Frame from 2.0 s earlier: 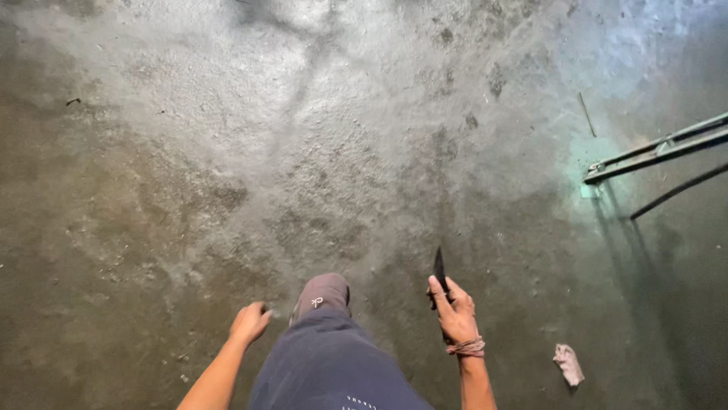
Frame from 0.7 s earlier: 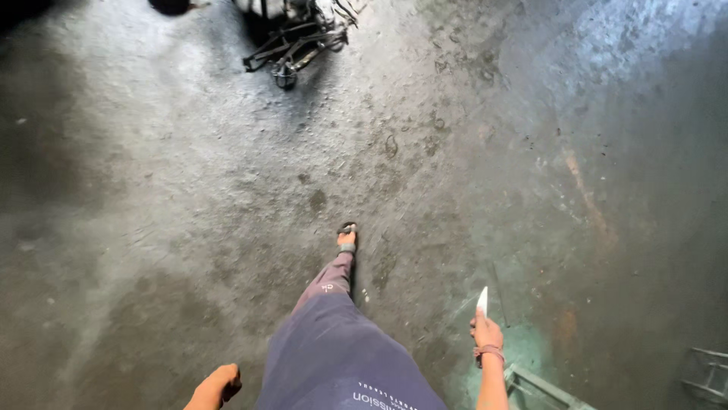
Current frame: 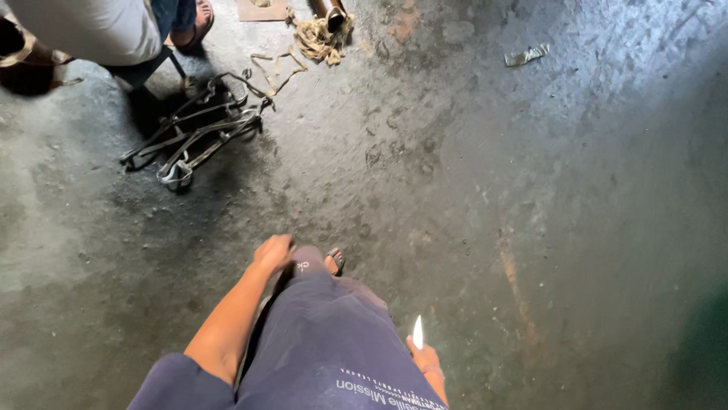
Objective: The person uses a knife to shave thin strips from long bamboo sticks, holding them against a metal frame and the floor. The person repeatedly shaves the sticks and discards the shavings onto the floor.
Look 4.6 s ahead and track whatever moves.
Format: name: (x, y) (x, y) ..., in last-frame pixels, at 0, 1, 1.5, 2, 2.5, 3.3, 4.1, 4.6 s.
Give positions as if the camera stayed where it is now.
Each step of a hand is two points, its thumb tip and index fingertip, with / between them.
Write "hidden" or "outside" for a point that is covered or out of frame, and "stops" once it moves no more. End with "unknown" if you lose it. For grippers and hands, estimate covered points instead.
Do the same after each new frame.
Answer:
knife with dark handle: (417, 337) outside outside outside outside outside outside outside
left hand: (296, 246)/(290, 244) outside outside outside outside outside outside outside
right hand: (405, 331)/(411, 355) outside/(543, 1) outside outside outside outside outside outside

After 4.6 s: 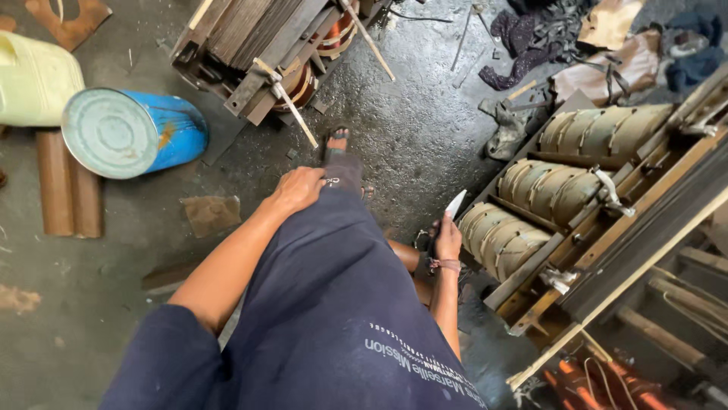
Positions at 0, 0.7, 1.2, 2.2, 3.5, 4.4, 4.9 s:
knife with dark handle: (452, 210) (377, 94) (356, 88) (319, 77) (284, 71) (297, 56) (254, 36)
left hand: (323, 182)/(320, 180) (363, 91)/(373, 96) (284, 63)/(299, 58) (283, 64)/(288, 57) (268, 64)/(270, 73) (206, 45)/(216, 51) (283, 155)/(286, 159)
right hand: (451, 213)/(436, 225) (372, 100)/(376, 113) (298, 70)/(312, 80) (318, 64)/(327, 79) (306, 86)/(306, 100) (302, 46)/(327, 49) (253, 17)/(262, 18)

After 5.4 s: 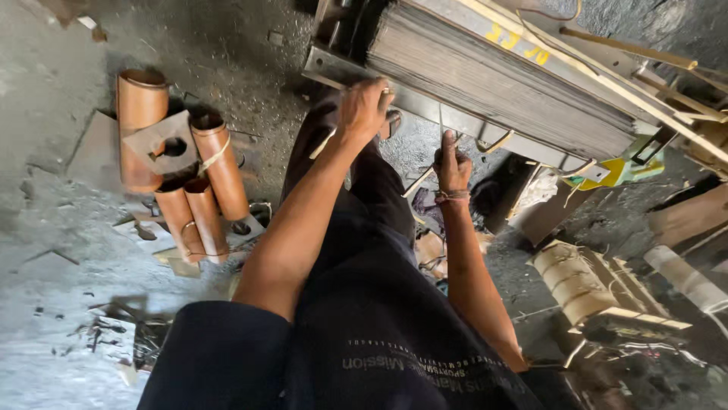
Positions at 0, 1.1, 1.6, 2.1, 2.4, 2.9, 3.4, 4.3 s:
knife with dark handle: (442, 128) (376, 113) (382, 104) (450, 157) (428, 161) (443, 120) (437, 149) (424, 145)
left hand: (391, 96)/(385, 96) (377, 128)/(377, 131) (388, 117)/(386, 125) (381, 96)/(384, 96) (379, 104)/(377, 98) (365, 110)/(366, 105) (382, 101)/(382, 102) (371, 98)/(370, 104)
right hand: (450, 135)/(442, 162) (384, 130)/(358, 131) (394, 124)/(370, 126) (460, 160)/(437, 172) (437, 165)/(424, 174) (438, 127)/(432, 149) (434, 160)/(431, 180) (415, 156)/(419, 174)

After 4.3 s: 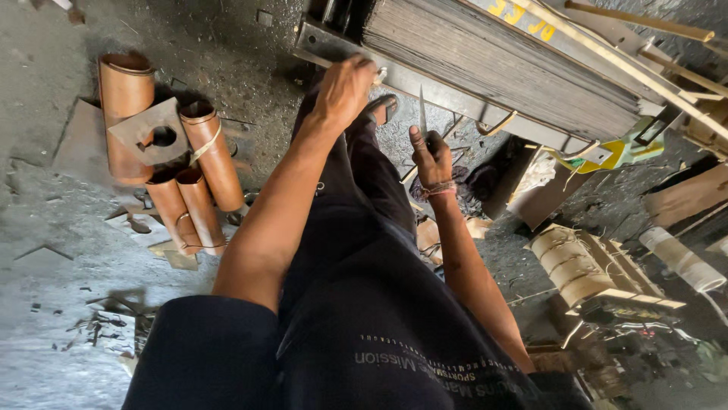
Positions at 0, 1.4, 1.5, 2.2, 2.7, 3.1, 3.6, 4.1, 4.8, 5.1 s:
knife with dark handle: (423, 120) (467, 138) (472, 142) (506, 116) (509, 136) (488, 141) (509, 127) (496, 133) (495, 131) (505, 135)
left hand: (366, 69)/(365, 76) (468, 150)/(466, 157) (478, 144)/(474, 147) (492, 124)/(480, 137) (513, 140)/(516, 146) (502, 141)/(502, 150) (525, 122)/(523, 134) (508, 139)/(504, 148) (516, 141)/(518, 146) (499, 137)/(495, 145)
right hand: (414, 131)/(418, 151) (468, 151)/(447, 166) (477, 143)/(457, 154) (493, 140)/(495, 133) (512, 154)/(493, 150) (496, 148)/(479, 172) (519, 142)/(512, 136) (498, 156)/(496, 143) (482, 157)/(472, 147) (484, 163)/(485, 154)

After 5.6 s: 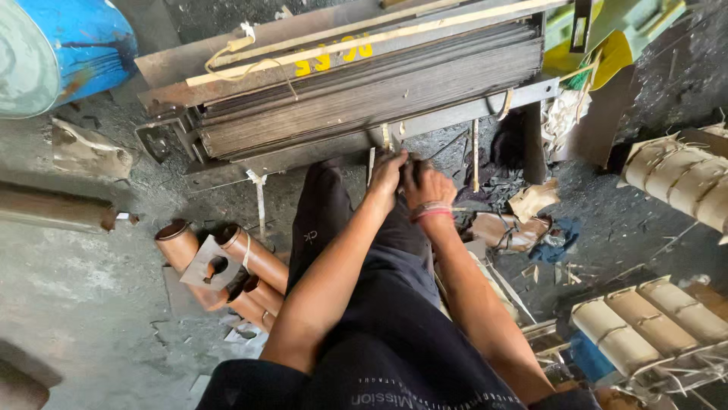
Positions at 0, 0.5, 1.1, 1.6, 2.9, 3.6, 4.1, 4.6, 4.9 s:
knife with dark handle: (400, 154) (427, 179) (416, 163) (420, 130) (404, 116) (442, 137) (416, 146) (415, 134) (466, 111)
left hand: (404, 129)/(410, 133) (391, 128)/(378, 131) (368, 113)/(369, 130) (347, 221)/(352, 213) (349, 180)/(355, 195) (386, 131)/(387, 132) (374, 144)/(367, 145) (331, 208)/(323, 214) (381, 132)/(370, 132)
right hand: (400, 114)/(412, 109) (432, 191)/(428, 208) (429, 172)/(438, 185) (421, 127)/(452, 136) (416, 120)/(442, 131) (449, 145)/(448, 169) (426, 149)/(452, 167) (416, 138)/(445, 138) (481, 122)/(471, 152)

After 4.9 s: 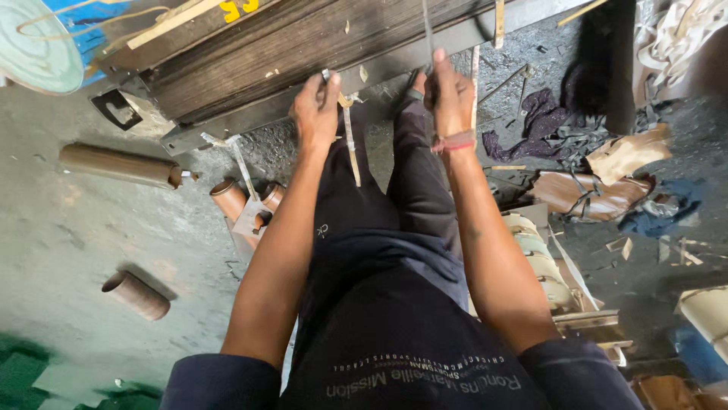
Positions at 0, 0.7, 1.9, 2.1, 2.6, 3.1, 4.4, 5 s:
knife with dark handle: (430, 40) (409, 118) (372, 73) (396, 85) (423, 105) (344, 180) (256, 178) hidden
left hand: (333, 79)/(326, 80) (345, 82)/(336, 82) (344, 81)/(335, 86) (355, 96)/(345, 96) (366, 120)/(352, 115) (297, 217)/(294, 212) (277, 179)/(269, 173) (254, 197)/(254, 191)
right hand: (450, 53)/(446, 96) (421, 124)/(437, 140) (385, 83)/(416, 95) (398, 95)/(441, 94) (426, 116)/(456, 109) (352, 199)/(361, 177) (254, 185)/(250, 160) (269, 192)/(279, 185)

